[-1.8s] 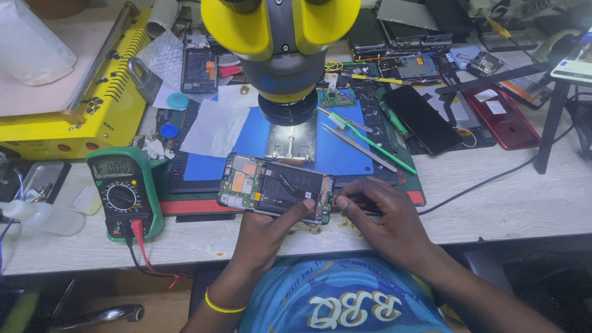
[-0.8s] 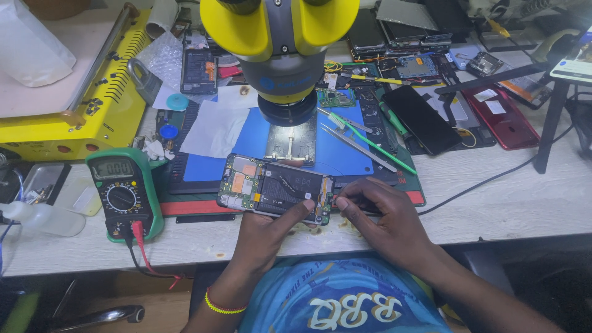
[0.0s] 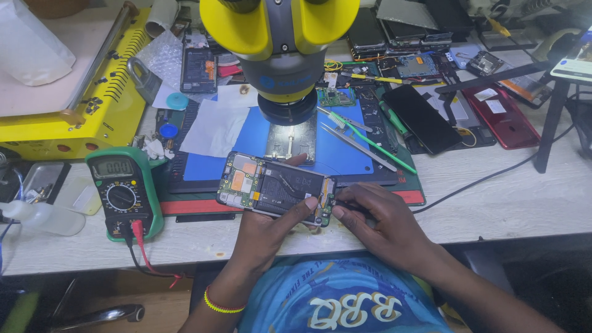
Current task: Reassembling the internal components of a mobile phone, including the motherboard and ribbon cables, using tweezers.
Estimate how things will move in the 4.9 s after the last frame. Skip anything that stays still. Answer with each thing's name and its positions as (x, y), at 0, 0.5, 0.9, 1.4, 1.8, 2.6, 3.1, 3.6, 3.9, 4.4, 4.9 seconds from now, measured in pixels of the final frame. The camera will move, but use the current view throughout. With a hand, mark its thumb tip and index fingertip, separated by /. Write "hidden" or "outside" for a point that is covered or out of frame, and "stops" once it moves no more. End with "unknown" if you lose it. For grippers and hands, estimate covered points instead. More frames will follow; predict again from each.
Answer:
opened smartphone with exposed motherboard and battery: (276, 189) (272, 193) (267, 191) (266, 191) (268, 190) (270, 192) (271, 192) (270, 190) (270, 191) (278, 182) (295, 177)
black charging cable: (462, 188) (460, 188) (460, 188) (458, 190) (458, 188) (460, 189) (461, 190) (464, 191) (464, 191) (469, 193) (489, 203)
left hand: (314, 196)/(302, 161) (322, 202)/(316, 176) (316, 199)/(307, 173) (311, 194)/(307, 173) (315, 196)/(309, 175) (319, 202)/(318, 191) (314, 199)/(301, 151) (307, 195)/(296, 152) (305, 193)/(297, 155) (287, 179)/(293, 152) (286, 182)/(285, 162)
right hand: (338, 208)/(332, 202) (333, 215)/(330, 207) (331, 221)/(333, 218) (338, 209)/(333, 211) (336, 214)/(328, 211) (334, 215)/(338, 227) (333, 214)/(336, 199) (339, 206)/(345, 199) (338, 205)/(344, 201) (341, 202)/(346, 191) (331, 210)/(337, 173)

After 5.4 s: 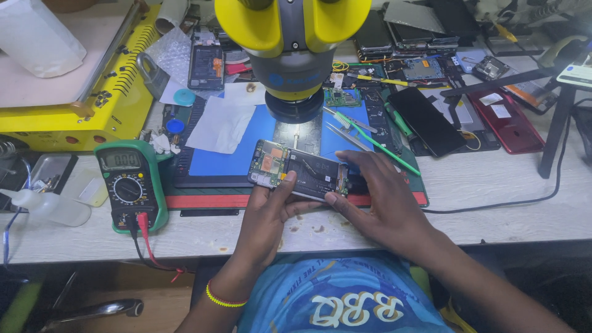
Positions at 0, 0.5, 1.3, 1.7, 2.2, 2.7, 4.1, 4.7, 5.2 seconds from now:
opened smartphone with exposed motherboard and battery: (299, 172) (302, 160) (300, 172) (306, 177) (313, 179) (312, 180) (308, 180) (306, 186) (302, 193)
black charging cable: (488, 206) (488, 206) (488, 206) (488, 206) (488, 206) (488, 206) (500, 202) (498, 207) (454, 216)
left hand: (293, 176)/(294, 159) (295, 159)/(291, 135) (290, 183)/(259, 145) (309, 203)/(266, 155) (312, 205)/(275, 157) (313, 206)/(281, 161) (302, 201)/(284, 158) (330, 215)/(312, 161) (344, 218)/(325, 173)
right hand: (329, 197)/(339, 157) (312, 194)/(318, 138) (328, 199)/(319, 162) (335, 201)/(326, 161) (338, 200)/(330, 162) (347, 196)/(348, 151) (363, 184)/(365, 177) (359, 177)/(365, 174) (365, 124)/(362, 118)

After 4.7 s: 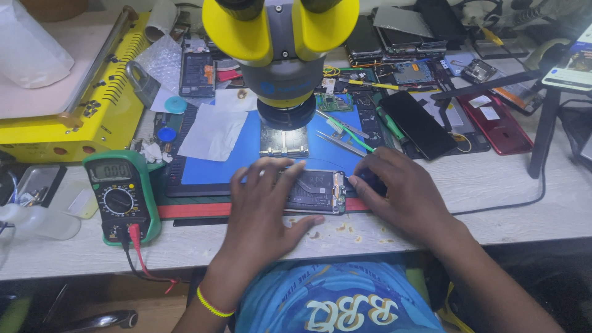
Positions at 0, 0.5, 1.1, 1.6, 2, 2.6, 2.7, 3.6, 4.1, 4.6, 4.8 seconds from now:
opened smartphone with exposed motherboard and battery: (299, 191) (295, 198) (288, 217) (286, 232) (294, 233) (296, 237) (296, 239) (292, 220) (286, 212) (289, 215) (288, 218)
black charging cable: (487, 208) (448, 213) stops
perforated metal tweezers: (346, 127) (346, 127) (337, 107) (356, 152) (413, 147) (375, 173) (367, 189) (370, 157) (366, 158) (360, 157) (353, 159)
left hand: (324, 220)/(304, 166) (337, 222)/(318, 179) (319, 226)/(296, 184) (316, 242)/(298, 195) (322, 245)/(312, 197) (323, 250)/(326, 189) (323, 251)/(327, 191) (324, 235)/(323, 174) (310, 231)/(315, 168) (311, 232)/(316, 172) (314, 241)/(315, 178)
right hand: (351, 181)/(357, 178) (356, 128)/(353, 122) (345, 113)/(349, 110) (362, 160)/(349, 146) (397, 165)/(374, 167) (372, 182)/(339, 197) (365, 200)/(330, 210) (349, 184)/(345, 176) (341, 181)/(338, 176) (333, 183)/(330, 182) (331, 184)/(327, 186)

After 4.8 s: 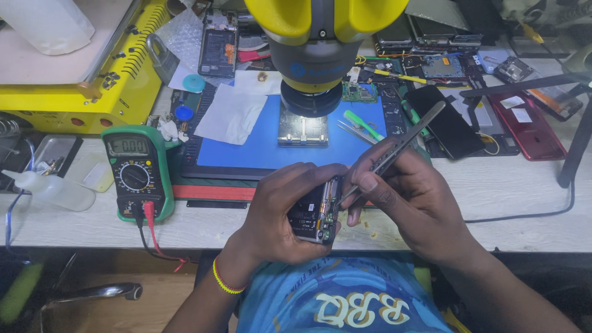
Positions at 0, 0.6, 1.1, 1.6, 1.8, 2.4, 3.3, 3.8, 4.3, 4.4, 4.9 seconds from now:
perforated metal tweezers: (392, 154) (408, 163) (383, 157) (387, 157) (379, 159) (389, 159) (385, 161) (399, 162) (379, 160) (378, 161) (385, 155)
left hand: (336, 236)/(343, 171) (337, 226)/(346, 169) (332, 232)/(342, 174) (333, 238)/(342, 174) (336, 239)/(342, 176) (331, 233)/(342, 173) (341, 248)/(345, 180) (331, 231)/(345, 173) (346, 251)/(347, 183) (345, 251)/(346, 184) (340, 241)/(344, 176)
right hand: (363, 178)/(356, 181) (366, 188)/(360, 183) (362, 176)/(353, 179) (359, 181)/(355, 182) (360, 179)/(352, 183) (366, 176)/(358, 176) (361, 183)/(357, 190) (366, 185)/(358, 181) (362, 183)/(352, 193) (362, 183)/(352, 194) (364, 178)/(352, 184)

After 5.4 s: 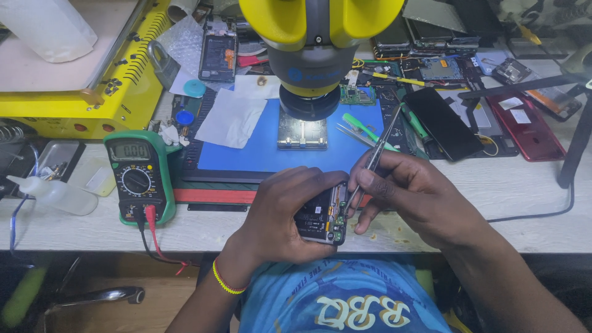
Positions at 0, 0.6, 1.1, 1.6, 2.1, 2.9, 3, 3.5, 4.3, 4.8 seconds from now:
perforated metal tweezers: (374, 160) (378, 157) (376, 159) (391, 153) (386, 155) (398, 155) (398, 159) (377, 159) (384, 155) (390, 156)
right hand: (359, 178)/(350, 191) (364, 176)/(349, 184) (364, 177)/(352, 188) (365, 177)/(356, 183) (364, 178)/(352, 187) (371, 176)/(358, 177) (368, 182)/(355, 181) (363, 174)/(348, 189) (369, 169)/(351, 181) (366, 181)/(351, 193)

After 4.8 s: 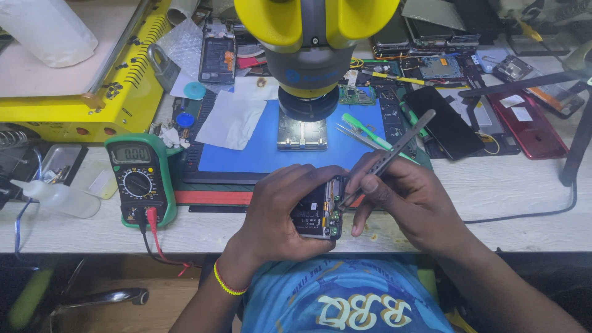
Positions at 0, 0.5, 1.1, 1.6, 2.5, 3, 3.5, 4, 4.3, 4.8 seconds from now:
perforated metal tweezers: (388, 156) (379, 157) (379, 154) (382, 156) (374, 165) (386, 156) (383, 160) (382, 156) (392, 153) (403, 159)

